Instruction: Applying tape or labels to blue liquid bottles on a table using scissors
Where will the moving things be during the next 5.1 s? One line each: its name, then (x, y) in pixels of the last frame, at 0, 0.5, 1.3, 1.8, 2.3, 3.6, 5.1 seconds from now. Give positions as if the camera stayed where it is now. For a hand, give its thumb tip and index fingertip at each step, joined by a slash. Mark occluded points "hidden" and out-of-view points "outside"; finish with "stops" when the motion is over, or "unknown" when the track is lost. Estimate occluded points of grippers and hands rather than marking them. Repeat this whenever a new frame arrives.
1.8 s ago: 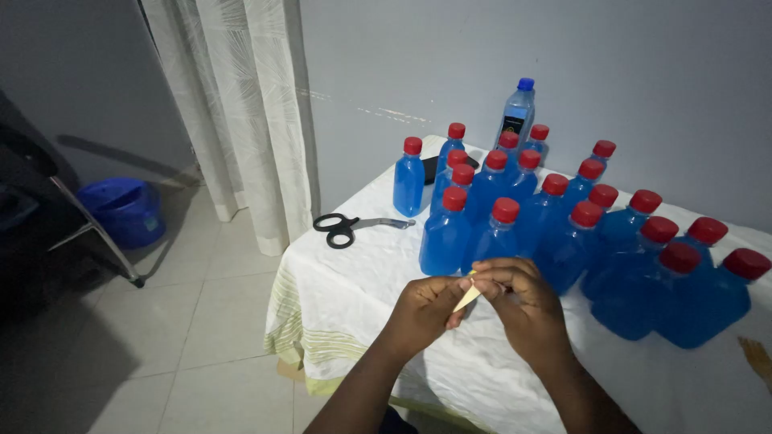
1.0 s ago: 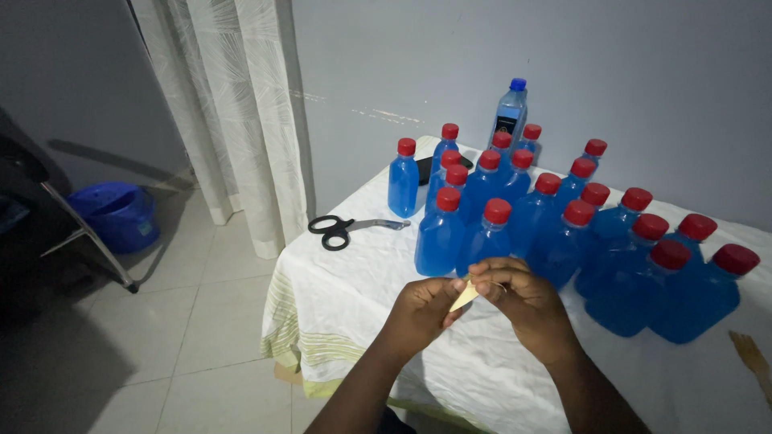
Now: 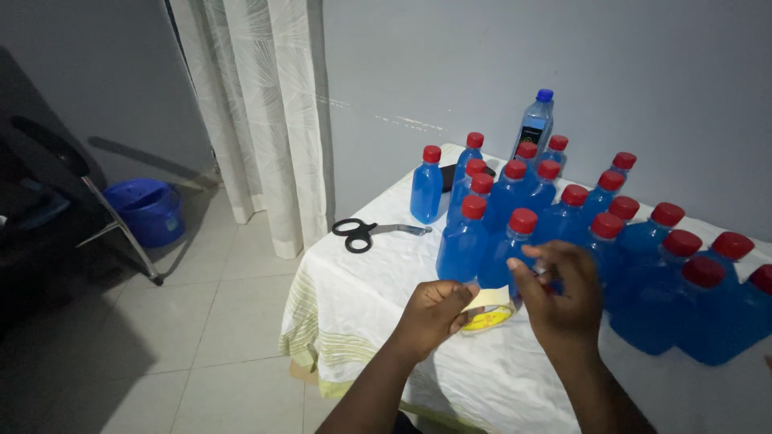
left hand: (476, 286)/(455, 316) (483, 289)/(481, 309) (486, 292)/(483, 311) (485, 290)/(487, 305) (479, 280)/(471, 314) (479, 279)/(462, 317) (479, 267)/(480, 300)
right hand: (516, 266)/(526, 253) (499, 293)/(499, 282) (495, 292)/(493, 279) (502, 290)/(495, 283) (501, 282)/(495, 293) (493, 285)/(487, 284) (504, 288)/(499, 272)

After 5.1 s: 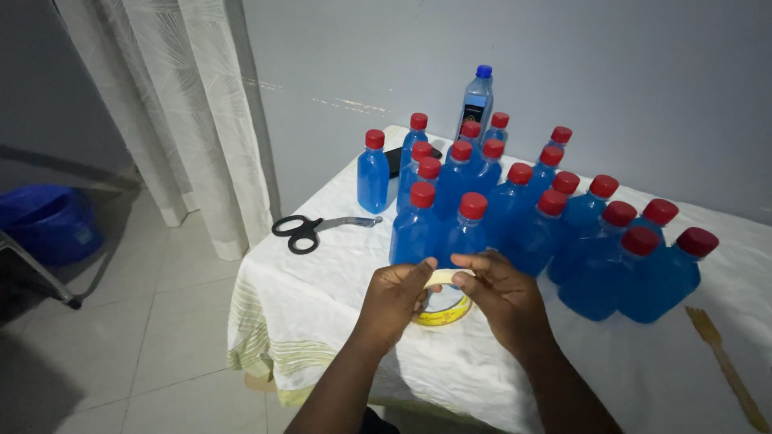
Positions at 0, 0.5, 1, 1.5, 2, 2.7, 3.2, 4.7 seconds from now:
roll of masking tape: (443, 298) (445, 300) (446, 299) (444, 295) (454, 304) (458, 310) (469, 320) (462, 314)
strip of masking tape: hidden hidden hidden hidden (482, 265) (464, 279) (477, 269) (462, 285)
left hand: (433, 259)/(436, 293) (433, 259)/(439, 292) (433, 260)/(439, 293) (423, 253)/(436, 290) (447, 290)/(431, 319) (470, 327)/(460, 313) (480, 357)/(465, 330) unknown
right hand: (459, 278)/(452, 261) (463, 282)/(459, 281) (465, 290)/(464, 283) (480, 281)/(478, 261) (485, 279)/(493, 270) (469, 289)/(476, 286) (474, 285)/(482, 263) (461, 285)/(461, 284)

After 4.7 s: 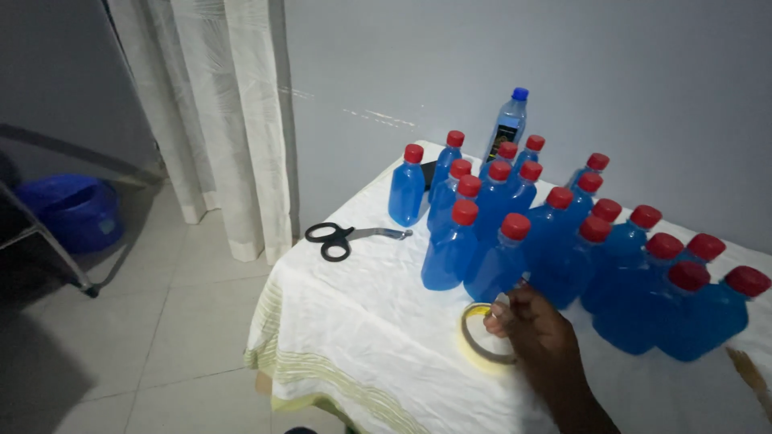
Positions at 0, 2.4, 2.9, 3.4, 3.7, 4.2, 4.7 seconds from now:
strip of masking tape: (499, 306) hidden (472, 228) (476, 261) (449, 259) (422, 252) (399, 242)

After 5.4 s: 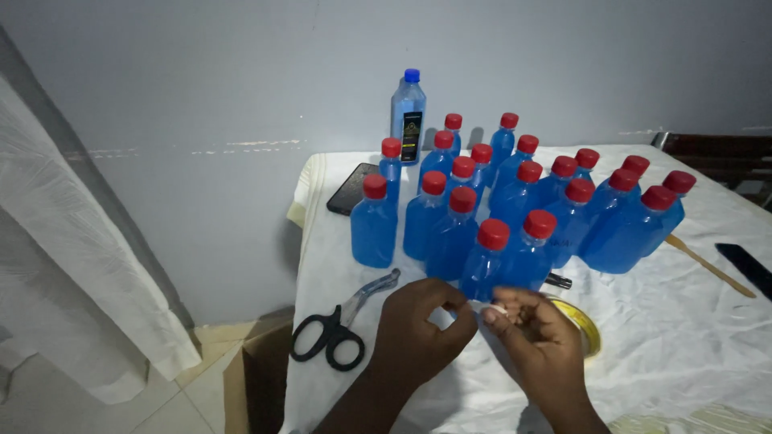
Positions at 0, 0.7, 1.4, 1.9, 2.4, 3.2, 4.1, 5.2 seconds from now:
roll of masking tape: (573, 328) (558, 327) (614, 310) (651, 299) stops
strip of masking tape: (485, 307) (559, 352) (593, 255) hidden hidden hidden (553, 244) (554, 264)
red-capped bottle of blue liquid: (484, 265) (484, 265) (474, 273) (470, 262) (472, 254) (472, 238) stops
left hand: (465, 309)/(462, 317) (464, 297)/(457, 290) (480, 304)/(471, 277) (477, 301)/(466, 258) (479, 290)/(465, 248) (474, 276)/(457, 250) (516, 308)/(507, 247) (513, 288)/(511, 254)
right hand: (489, 316)/(498, 292) (557, 367)/(559, 356) (598, 266)/(605, 265) (546, 260)/(551, 254) (506, 306)/(519, 259) (532, 277)/(549, 238) (551, 257)/(551, 232) (563, 264)/(558, 254)

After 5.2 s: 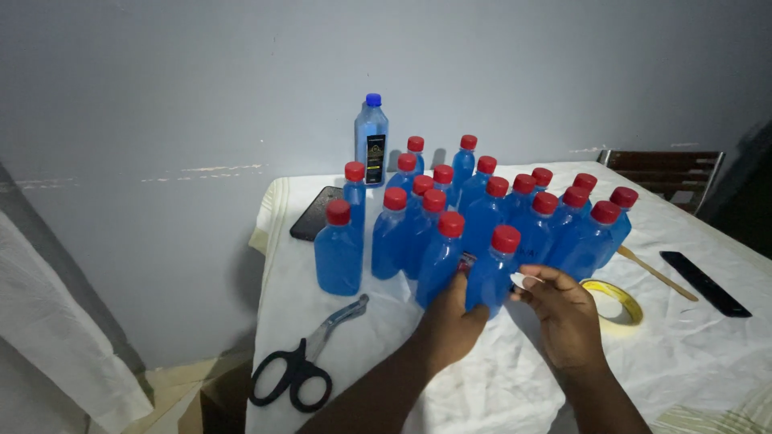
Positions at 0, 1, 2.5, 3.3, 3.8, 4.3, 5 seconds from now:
strip of masking tape: (520, 280) (503, 287) (501, 294) stops
left hand: (482, 305)/(479, 271) (494, 292)/(475, 249) (498, 298)/(489, 259) (495, 304)/(487, 285) (490, 301)/(480, 279) (494, 300)/(484, 265) (488, 298)/(479, 264)
right hand: (528, 279)/(523, 269) (507, 286)/(524, 269) (510, 284)/(498, 255) (512, 297)/(503, 262) (521, 283)/(505, 259) (517, 286)/(506, 261) (517, 285)/(510, 264)

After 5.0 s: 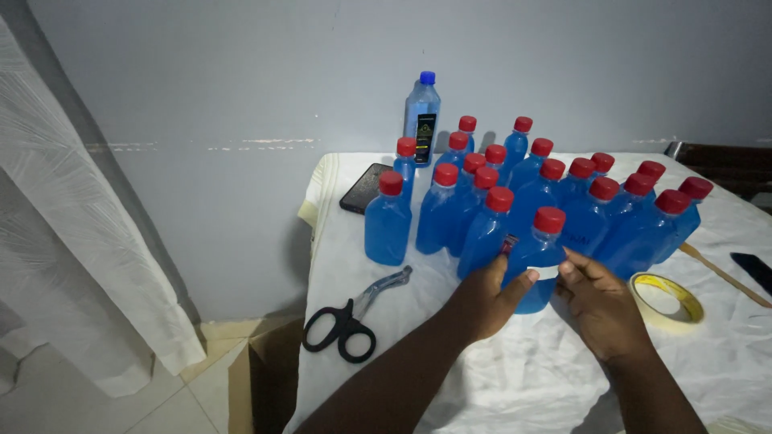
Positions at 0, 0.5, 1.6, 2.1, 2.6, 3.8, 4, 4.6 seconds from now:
roll of masking tape: (665, 303) (665, 303) (665, 303) (665, 303) (665, 303) (655, 288) (658, 288) (609, 282)
red-capped bottle of blue liquid: (534, 263) (536, 247) (531, 265) (529, 265) (529, 264) (535, 259) (533, 257) (549, 269)
left hand: (534, 274)/(525, 243) (529, 281)/(520, 259) (535, 270)/(518, 280) (535, 279)/(529, 245) (539, 286)/(526, 244) (540, 286)/(516, 234) (530, 296)/(512, 235) (542, 301)/(519, 270)
right hand: (564, 266)/(557, 247) (454, 288)/(445, 275) (540, 286)/(543, 280) (554, 287)/(550, 266) (556, 279)/(568, 263) (630, 286)/(672, 262) (631, 300)/(640, 305) (646, 303)/(628, 304)

